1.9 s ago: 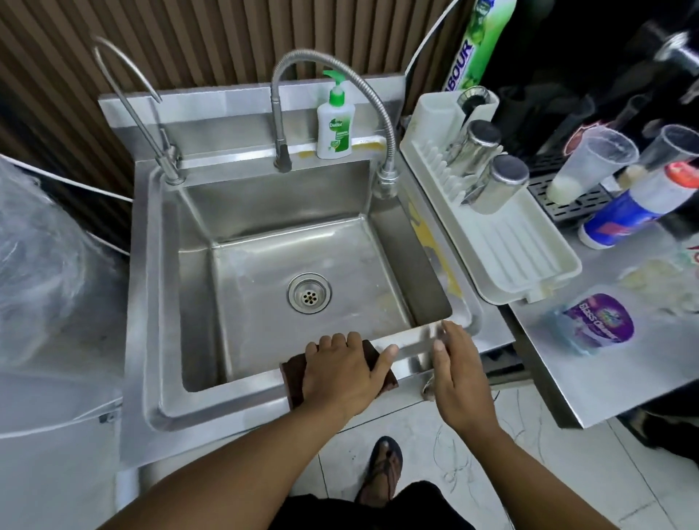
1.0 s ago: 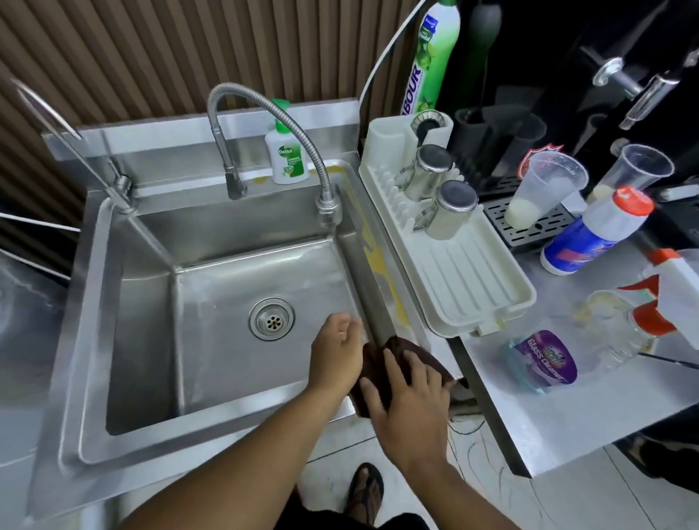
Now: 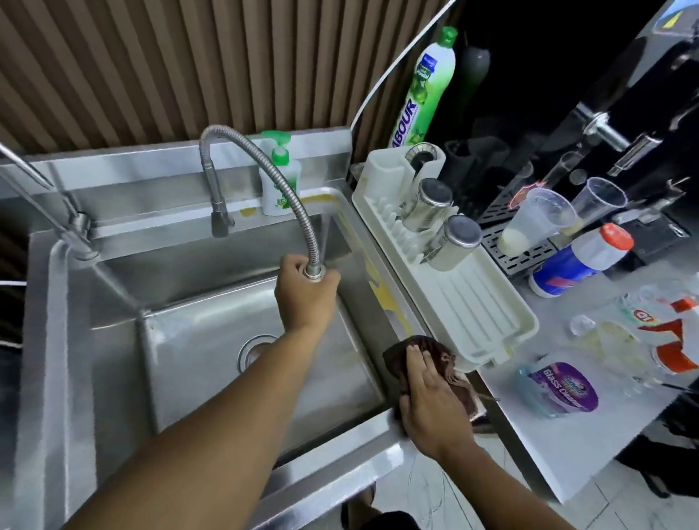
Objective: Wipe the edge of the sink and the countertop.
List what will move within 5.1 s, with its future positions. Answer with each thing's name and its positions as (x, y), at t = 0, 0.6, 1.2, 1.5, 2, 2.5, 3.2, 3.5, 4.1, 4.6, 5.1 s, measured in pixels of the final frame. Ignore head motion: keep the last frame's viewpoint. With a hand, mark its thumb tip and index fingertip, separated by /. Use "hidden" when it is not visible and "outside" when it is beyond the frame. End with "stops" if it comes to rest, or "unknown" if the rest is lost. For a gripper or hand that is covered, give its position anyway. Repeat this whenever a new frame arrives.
brown cleaning cloth: (428, 369) (424, 356) (396, 304) (414, 332) (384, 281) (406, 318) (363, 241) (364, 246) (359, 234) (402, 313) (371, 258)
flexible metal gooseneck faucet: (265, 164) (207, 201) (210, 206) (212, 204) (209, 205) (209, 206) (209, 206) (147, 177) (139, 169) (138, 163) (139, 156)
left hand: (330, 273)/(315, 272) (230, 275)/(211, 311) (250, 293)/(225, 311) (250, 293)/(225, 310) (245, 290)/(211, 311) (235, 264)/(269, 269) (216, 195)/(190, 191) (225, 191)/(218, 199) (220, 194)/(214, 203) stops
right hand: (408, 392)/(412, 346) (405, 384)/(407, 348) (385, 336)/(389, 292) (399, 377)/(401, 330) (373, 309)/(369, 266) (400, 375)/(394, 324) (351, 263)/(348, 233) (355, 272)/(353, 246) (342, 258)/(346, 223) (390, 351)/(389, 312) (361, 287)/(362, 245)

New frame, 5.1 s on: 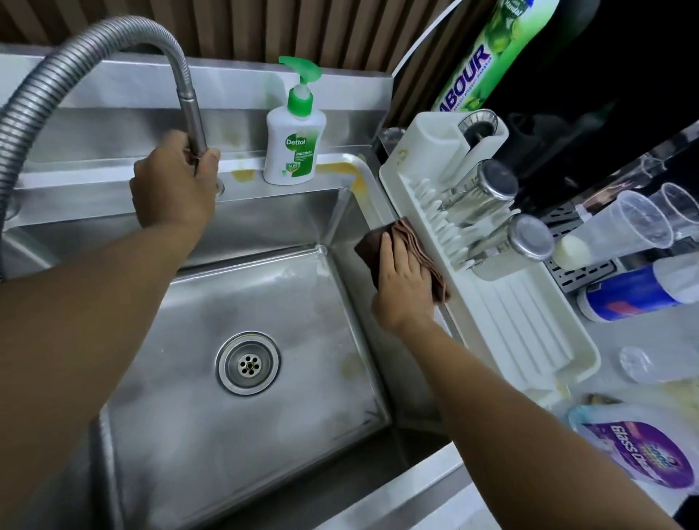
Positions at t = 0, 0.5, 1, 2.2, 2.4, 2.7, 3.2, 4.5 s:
brown cleaning cloth: (400, 255) (441, 346) (421, 295) (365, 273) (349, 207) (392, 343) (392, 324) (374, 199)
flexible metal gooseneck faucet: (71, 60) (71, 58) (64, 63) (42, 103) (39, 106) (40, 102) (28, 105) (64, 74)
right hand: (383, 290)/(390, 236) (428, 390)/(426, 341) (397, 321)/(408, 273) (388, 315)/(378, 307) (368, 245)/(353, 240) (420, 371)/(410, 353) (413, 358)/(421, 337) (361, 228)/(373, 182)

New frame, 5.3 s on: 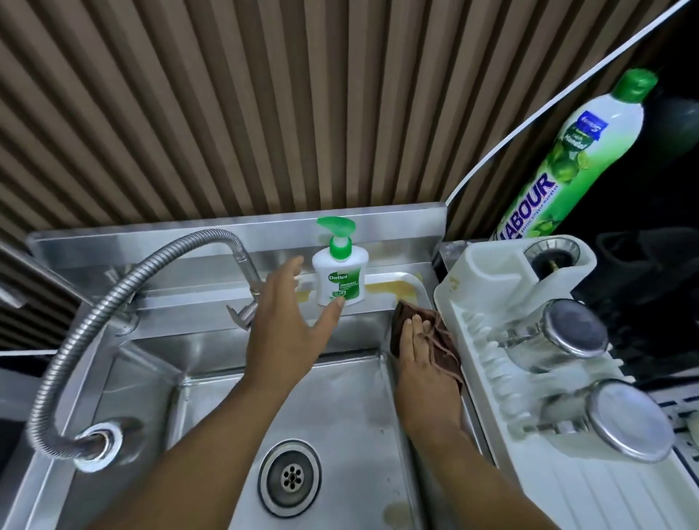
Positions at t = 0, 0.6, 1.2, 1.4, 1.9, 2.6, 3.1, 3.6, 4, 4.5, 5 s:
brown cleaning cloth: (427, 338) (424, 333) (301, 226) (404, 219) (304, 226) (375, 227) (346, 237) (326, 225) (407, 222) (346, 238) (357, 235)
white Dettol soap bottle with green pump: (340, 271) (287, 311) (232, 330) (232, 329) (223, 321) (226, 327) (224, 329) (223, 328) (221, 326) (225, 326) (220, 320)
left hand: (340, 303)/(304, 263) (304, 315)/(282, 301) (254, 342)/(232, 319) (256, 342)/(230, 318) (245, 330)/(215, 303) (245, 337)/(217, 318) (245, 339)/(220, 320) (247, 337)/(220, 316) (245, 337)/(216, 312) (248, 334)/(221, 292) (241, 327)/(215, 301)
right hand: (420, 380)/(416, 334) (408, 355)/(409, 324) (295, 260)/(284, 214) (392, 224)/(410, 201) (288, 248)/(271, 214) (360, 228)/(377, 202) (332, 262)/(324, 223) (312, 236)/(301, 216) (406, 227)/(404, 209) (332, 244)/(347, 216) (344, 238)/(364, 211)

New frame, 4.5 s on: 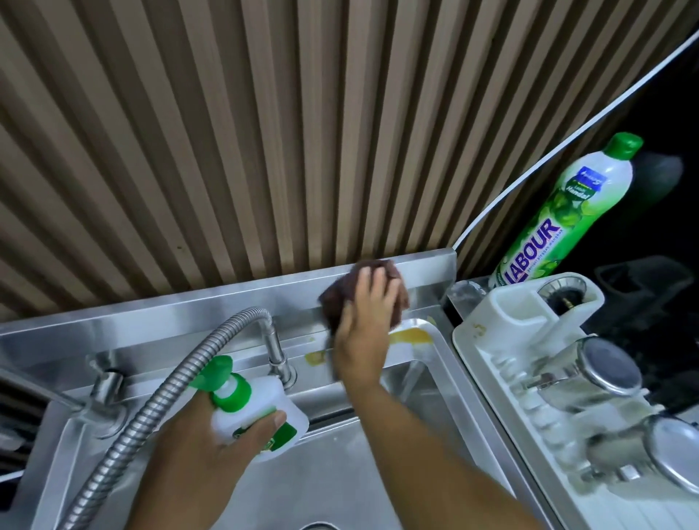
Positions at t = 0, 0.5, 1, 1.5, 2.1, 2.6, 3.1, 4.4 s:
brown cleaning cloth: (364, 293) (375, 289) (346, 328) (411, 301) (323, 341) (414, 324) (392, 332) (409, 331)
white Dettol soap bottle with green pump: (252, 413) (245, 408) (241, 408) (237, 409) (234, 406) (242, 409) (248, 419) (257, 419)
left hand: (285, 421)/(245, 374) (278, 414)/(242, 386) (274, 414)/(238, 396) (269, 414)/(238, 400) (263, 410)/(231, 401) (272, 419)/(239, 403) (275, 429)/(245, 412) (286, 433)/(259, 409)
right hand: (351, 300)/(361, 269) (363, 293)/(378, 263) (338, 355)/(333, 321) (411, 302)/(437, 295) (306, 368)/(299, 346) (394, 344)/(407, 321) (372, 346)/(382, 326) (372, 338)/(432, 312)

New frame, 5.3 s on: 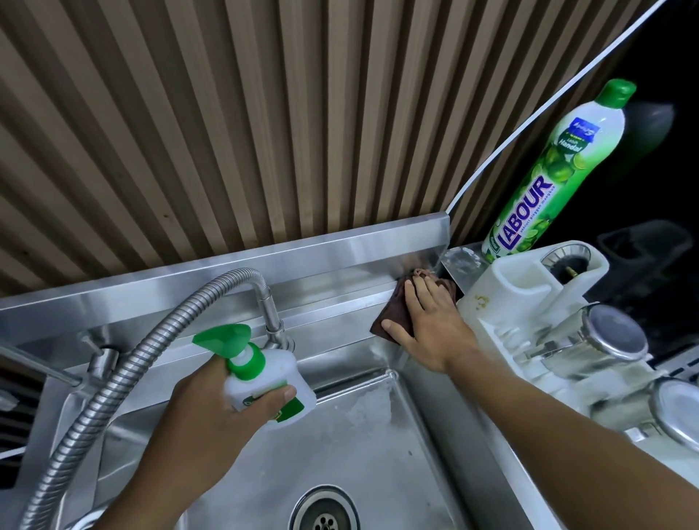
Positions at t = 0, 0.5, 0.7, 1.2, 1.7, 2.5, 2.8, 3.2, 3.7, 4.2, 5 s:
brown cleaning cloth: (410, 306) (416, 321) (413, 306) (379, 310) (409, 302) (388, 329) (409, 285) (407, 288) (356, 331) (325, 329) (364, 343)
white Dettol soap bottle with green pump: (264, 382) (272, 380) (269, 382) (260, 380) (256, 381) (262, 377) (260, 381) (255, 384) (254, 384) (260, 389) (248, 410)
left hand: (291, 397)/(265, 380) (301, 394)/(276, 361) (297, 395)/(273, 374) (293, 391)/(264, 360) (287, 393)/(260, 373) (293, 390)/(267, 353) (291, 395)/(266, 356) (286, 398)/(262, 372) (286, 396)/(260, 375) (293, 406)/(266, 384) (284, 428)/(256, 381)
right hand: (387, 322)/(409, 281) (410, 360)/(421, 306) (405, 328)/(417, 273) (354, 322)/(379, 286) (372, 312)/(409, 288) (374, 353)/(396, 314) (393, 283)/(437, 273) (381, 292)/(424, 276) (356, 366)/(354, 319) (301, 362)/(309, 314) (363, 293)/(349, 324)

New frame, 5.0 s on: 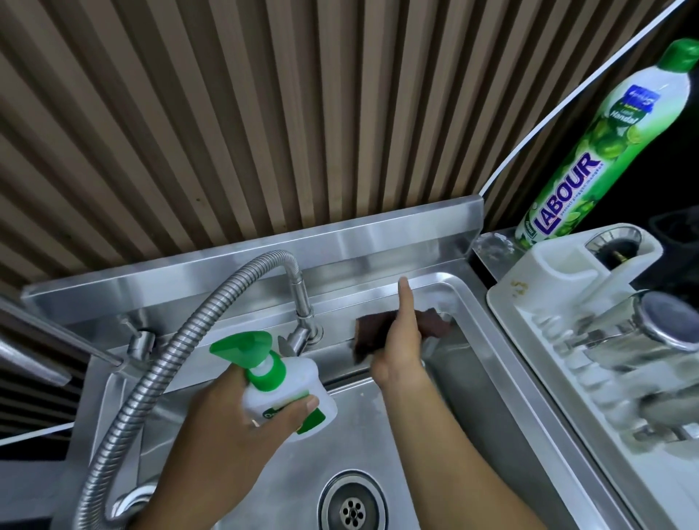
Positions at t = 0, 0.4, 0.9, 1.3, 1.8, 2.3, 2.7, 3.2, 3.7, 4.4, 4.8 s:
brown cleaning cloth: (393, 330) (412, 338) (431, 263) (418, 285) (426, 289) (424, 287) (439, 296) (429, 301) (431, 304) (446, 295) (448, 302)
white Dettol soap bottle with green pump: (283, 392) (289, 389) (287, 393) (294, 386) (323, 355) (335, 321) (365, 279) (369, 280) (368, 283) stops
left hand: (318, 411)/(290, 364) (316, 407)/(293, 375) (318, 413)/(294, 366) (325, 406)/(300, 376) (355, 368)/(329, 339) (376, 331)/(347, 319) (397, 283)/(373, 265) (406, 288)/(371, 256) (394, 304)/(354, 268) (453, 321)/(444, 283) (459, 326)/(458, 288)
right hand: (392, 279)/(377, 311) (409, 285)/(400, 298) (401, 274)/(430, 271) (388, 300)/(425, 277) (394, 305)/(425, 285) (396, 307)/(422, 288) (411, 321)/(444, 283) (437, 325)/(436, 284) (449, 323)/(442, 295) (479, 316)/(468, 305) (539, 281)/(557, 244)

